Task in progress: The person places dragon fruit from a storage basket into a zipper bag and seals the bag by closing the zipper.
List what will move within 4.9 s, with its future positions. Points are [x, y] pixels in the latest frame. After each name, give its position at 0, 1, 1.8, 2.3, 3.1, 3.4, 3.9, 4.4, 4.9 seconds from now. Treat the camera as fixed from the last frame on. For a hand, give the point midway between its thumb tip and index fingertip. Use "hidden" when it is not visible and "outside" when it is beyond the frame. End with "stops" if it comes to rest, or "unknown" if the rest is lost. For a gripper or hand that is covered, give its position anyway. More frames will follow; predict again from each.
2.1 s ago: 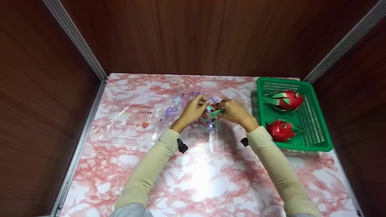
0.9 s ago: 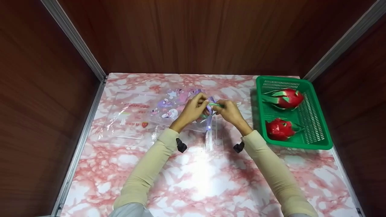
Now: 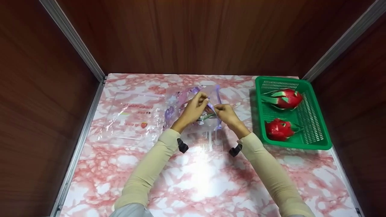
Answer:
red dragon fruit with green tips: [195, 113] [187, 114] stops
right hand: [214, 108] [206, 111] [208, 118] [213, 110] [238, 94] [246, 92] [255, 89] [263, 87] [271, 88]

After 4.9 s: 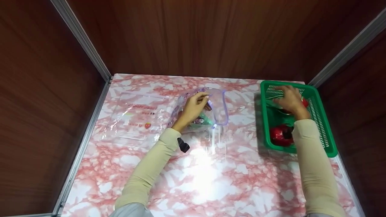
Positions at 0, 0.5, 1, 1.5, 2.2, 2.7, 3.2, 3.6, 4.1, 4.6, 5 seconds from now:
red dragon fruit with long green tips: [294, 103] [294, 103] [292, 103] [291, 103] [291, 106] [290, 107] [289, 107] [288, 108] stops
right hand: [276, 92] [286, 93] [294, 95] [298, 98] [301, 104] [300, 107] [299, 106] [296, 107] [293, 108] [292, 105] [291, 103]

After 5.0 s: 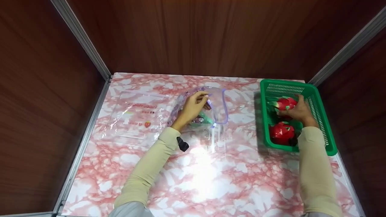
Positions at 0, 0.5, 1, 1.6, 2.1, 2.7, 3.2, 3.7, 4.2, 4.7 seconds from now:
red dragon fruit with long green tips: [286, 105] [287, 103] [288, 100] [290, 96] [290, 93] [284, 91] [277, 92] [271, 94] [267, 96] [262, 98]
right hand: [290, 101] [290, 101] [291, 98] [292, 94] [292, 90] [286, 89] [281, 90] [274, 92] [271, 93] [266, 95]

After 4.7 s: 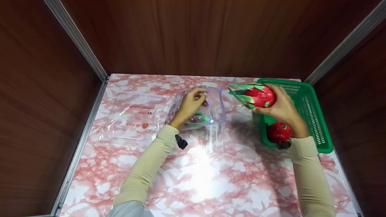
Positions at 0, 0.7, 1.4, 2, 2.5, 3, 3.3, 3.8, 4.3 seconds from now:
red dragon fruit with long green tips: [258, 97] [248, 100] [239, 103] [231, 104] [227, 103] [222, 103] [220, 103] [217, 104] [215, 105]
right hand: [262, 94] [252, 99] [243, 102] [235, 103] [230, 102] [227, 102] [224, 101] [220, 103] [218, 103]

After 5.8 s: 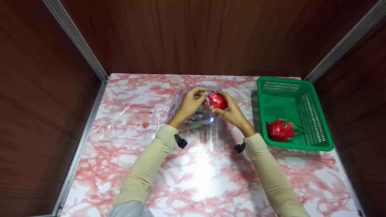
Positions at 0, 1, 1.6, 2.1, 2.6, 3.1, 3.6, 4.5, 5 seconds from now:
red dragon fruit with long green tips: [214, 102] [214, 101] [212, 101] [209, 101] [206, 102] [204, 104] [202, 105] stops
left hand: [211, 90] [214, 92] [215, 93] [216, 93] [217, 94] [218, 97] [219, 99] [220, 101] [222, 104]
right hand: [217, 99] [215, 98] [213, 100] [212, 100] [211, 99] [216, 97] [213, 98] [221, 103] [230, 94]

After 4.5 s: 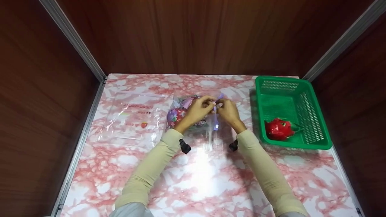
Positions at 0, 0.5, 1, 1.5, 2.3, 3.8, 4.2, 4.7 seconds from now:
patterned bag with purple zipper: [194, 112] [195, 114] [195, 114] [195, 114] [195, 114] [208, 100] [209, 102] [208, 108]
red dragon fruit with green tips: [182, 118] [182, 118] [182, 118] [182, 118] [182, 118] [193, 110] [194, 114] [197, 120]
red dragon fruit with long green tips: [200, 105] [200, 105] [200, 105] [200, 105] [200, 105] [211, 101] [217, 105] [219, 111]
left hand: [219, 100] [221, 104] [219, 114] [223, 137] [219, 127] [193, 97] [183, 89] [180, 90]
right hand: [220, 102] [229, 93] [227, 93] [227, 94] [228, 97] [238, 87] [244, 83] [245, 84]

